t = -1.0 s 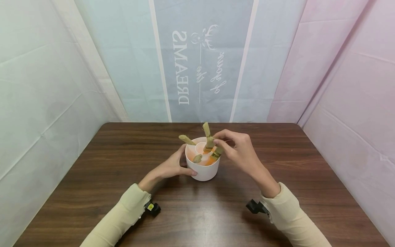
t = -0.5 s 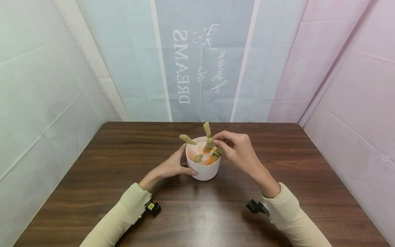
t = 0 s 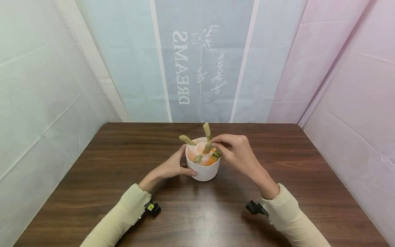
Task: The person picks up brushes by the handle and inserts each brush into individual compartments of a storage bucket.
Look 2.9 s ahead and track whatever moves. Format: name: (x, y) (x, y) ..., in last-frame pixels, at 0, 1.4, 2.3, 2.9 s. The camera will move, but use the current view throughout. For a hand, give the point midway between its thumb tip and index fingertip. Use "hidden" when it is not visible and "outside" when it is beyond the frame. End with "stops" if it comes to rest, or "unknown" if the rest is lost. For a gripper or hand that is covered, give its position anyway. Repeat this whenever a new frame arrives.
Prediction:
right hand: (214, 145) (224, 139) (231, 133) (232, 131)

